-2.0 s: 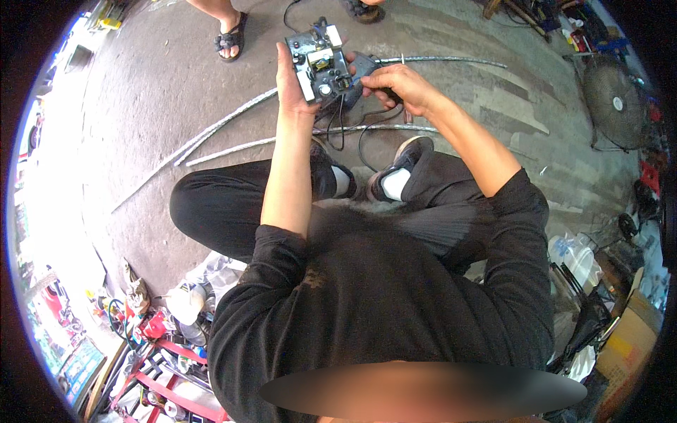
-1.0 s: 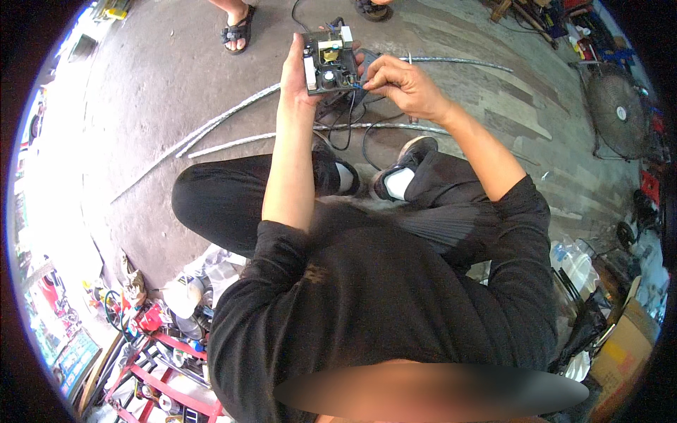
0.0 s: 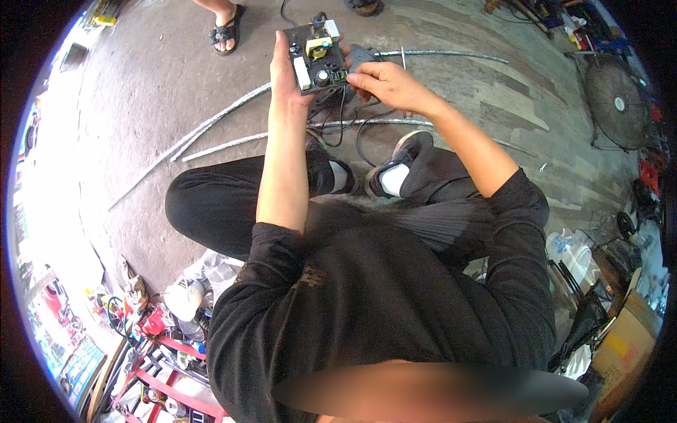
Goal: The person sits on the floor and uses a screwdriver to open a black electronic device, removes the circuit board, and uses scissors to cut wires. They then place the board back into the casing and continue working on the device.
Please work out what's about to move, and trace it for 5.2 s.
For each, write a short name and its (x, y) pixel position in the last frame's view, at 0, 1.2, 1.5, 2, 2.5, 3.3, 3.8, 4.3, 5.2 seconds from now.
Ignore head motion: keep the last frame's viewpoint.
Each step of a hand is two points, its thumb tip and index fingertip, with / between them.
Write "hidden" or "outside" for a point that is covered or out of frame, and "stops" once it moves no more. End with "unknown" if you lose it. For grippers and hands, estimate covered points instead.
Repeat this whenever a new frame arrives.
circuit board with yellow transformer: (316, 58) (305, 55) (312, 56) (346, 77) (357, 78) (349, 76) (360, 81) (355, 73) (363, 74)
left hand: (274, 38)/(325, 27) (256, 40)/(315, 18) (266, 38)/(322, 23) (311, 36)/(371, 44) (345, 41)/(365, 54) (330, 39)/(360, 54) (334, 41)/(375, 43) (320, 36)/(365, 34) (323, 37)/(384, 45)
right hand: (349, 78)/(355, 90) (389, 91)/(399, 83) (354, 66)/(350, 62) (370, 42)/(345, 29) (380, 61)/(387, 51) (374, 38)/(387, 46) (393, 41)/(392, 42) (395, 31)/(396, 18) (385, 69)/(377, 37)

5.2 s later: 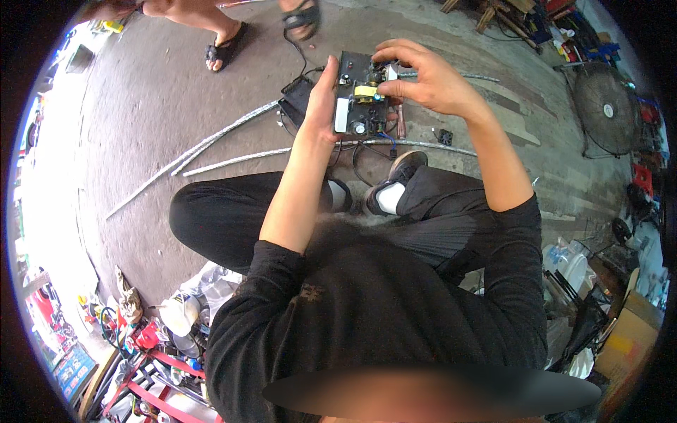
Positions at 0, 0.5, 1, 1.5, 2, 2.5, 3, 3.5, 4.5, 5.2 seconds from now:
circuit board with yellow transformer: (363, 94) (236, 79) (190, 102) (211, 92) (234, 84) (287, 90) (304, 89) (297, 91) (298, 109) (311, 103)
black plastic casing half: (298, 94) (298, 94) (307, 99) (304, 98) (390, 122) (439, 87) (453, 91) stops
black plastic casing half: (291, 111) (291, 111) (291, 111) (303, 120) (395, 139) (425, 94) stops
large metal scissors: hidden hidden hidden hidden hidden hidden hidden (192, 45) (421, 119) (407, 117)
left hand: (326, 59)/(382, 67) (178, 73)/(241, 21) (119, 124)/(174, 35) (151, 98)/(207, 37) (181, 83)/(239, 38) (242, 69)/(300, 50) (263, 71)/(310, 58) (249, 76)/(299, 57) (266, 87)/(304, 83) (278, 78)/(323, 79)
right hand: (383, 89)/(376, 60) (386, 81)/(385, 77) (318, 130)/(323, 95) (318, 131)/(319, 127) (405, 134)/(405, 123) (431, 105)/(433, 101) (347, 73)/(348, 71) (268, 14)/outside (414, 112)/(420, 133) (393, 130)/(404, 118)

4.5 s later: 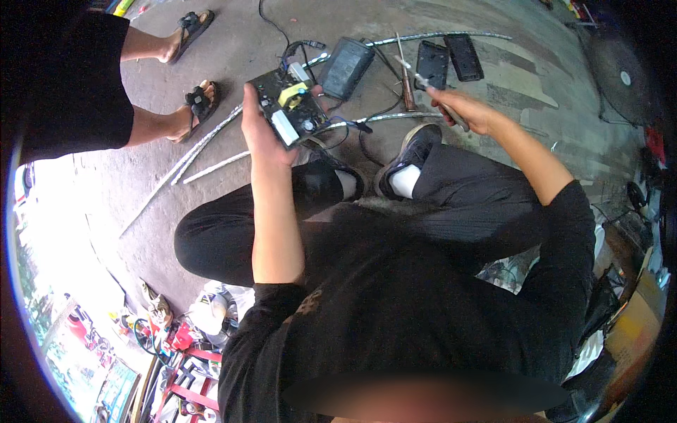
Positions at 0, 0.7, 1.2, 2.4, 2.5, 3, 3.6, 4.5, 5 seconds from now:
circuit board with yellow transformer: (289, 104) (303, 96) (317, 127) (333, 148) (333, 149) (357, 153) (351, 138) (288, 93) (309, 89)
large metal scissors: (435, 95) (419, 98) (440, 116) (418, 118) (418, 118) (409, 113) (406, 99) (397, 103) (389, 111)
left hand: (245, 86)/(291, 71) (257, 75)/(312, 64) (263, 91)/(332, 90) (300, 100)/(345, 113) (301, 102)/(346, 116) (326, 99)/(371, 113) (311, 83)/(373, 99) (233, 80)/(298, 51) (257, 69)/(325, 53)
right hand: (426, 87)/(435, 109) (404, 115)/(415, 95) (423, 134)/(423, 110) (427, 143)/(429, 98) (427, 144)/(428, 99) (433, 105)/(424, 85) (428, 93)/(429, 82) (404, 108)/(415, 85) (406, 107)/(405, 88)

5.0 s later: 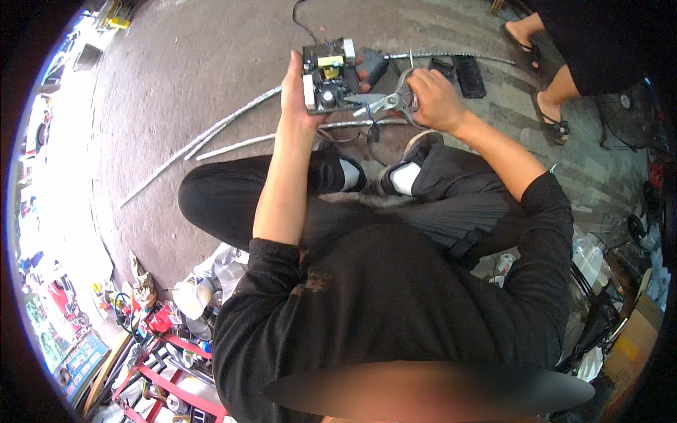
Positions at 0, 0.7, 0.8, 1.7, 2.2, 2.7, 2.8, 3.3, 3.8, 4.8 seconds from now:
circuit board with yellow transformer: (330, 76) (339, 83) (338, 82) (302, 82) (266, 79) (347, 83) (366, 63) (589, 160) (561, 275) hidden
large metal scissors: (395, 100) (395, 99) (394, 97) (444, 118) (457, 112) (386, 136) stops
left hand: (291, 54)/(347, 48) (309, 60)/(359, 61) (306, 59)/(356, 59) (266, 58)/(321, 46) (216, 73)/(264, 33) (315, 63)/(350, 60) (332, 43)/(355, 41) (568, 96)/(562, 119) (494, 91)/(496, 106) (488, 90)/(491, 92)
right hand: (410, 104)/(410, 85) (414, 99)/(414, 85) (412, 98)/(413, 85) (449, 134)/(457, 120) (466, 129)/(472, 118) (379, 90)/(372, 101) (390, 60)/(367, 74) (586, 180)/(582, 160) (561, 279)/(558, 271) (526, 134)/(534, 122)

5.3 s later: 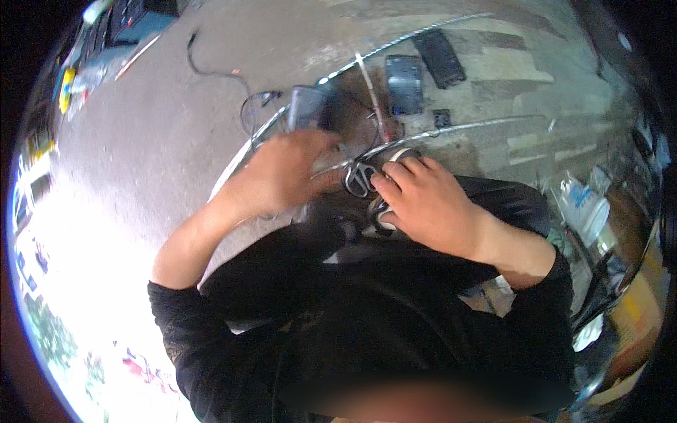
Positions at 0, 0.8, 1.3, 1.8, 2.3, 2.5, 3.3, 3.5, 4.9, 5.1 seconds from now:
left hand: (339, 178)/(337, 146) (313, 351)/(309, 334) outside outside outside outside outside outside outside outside
right hand: (390, 220)/(377, 185) (397, 242)/(384, 243) (121, 394)/(124, 384) outside/(157, 416) outside outside outside outside outside outside

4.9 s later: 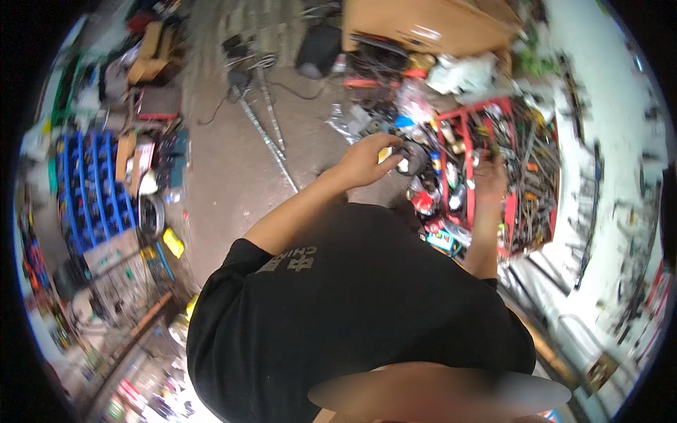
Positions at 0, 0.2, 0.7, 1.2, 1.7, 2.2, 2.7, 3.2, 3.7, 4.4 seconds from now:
black and yellow screwdriver: (488, 146) (306, 92) (196, 129) (193, 61) (222, 46) (220, 71) (213, 74) (218, 71) (224, 71) (227, 75)
left hand: (398, 159)/(395, 143) (299, 120)/(296, 110) (201, 128)/(209, 130) (204, 76)/(210, 81) (218, 74)/(222, 78) (240, 75)/(230, 85) (242, 74)/(239, 87) (230, 85)/(233, 96) stops
right hand: (500, 155)/(492, 148) (335, 89)/(325, 87) (205, 123)/(209, 123) (201, 55)/(202, 61) (223, 52)/(227, 48) (224, 70)/(224, 70) (218, 71)/(216, 74) (220, 66)/(216, 71) (226, 67)/(221, 71) (228, 71)/(224, 76)

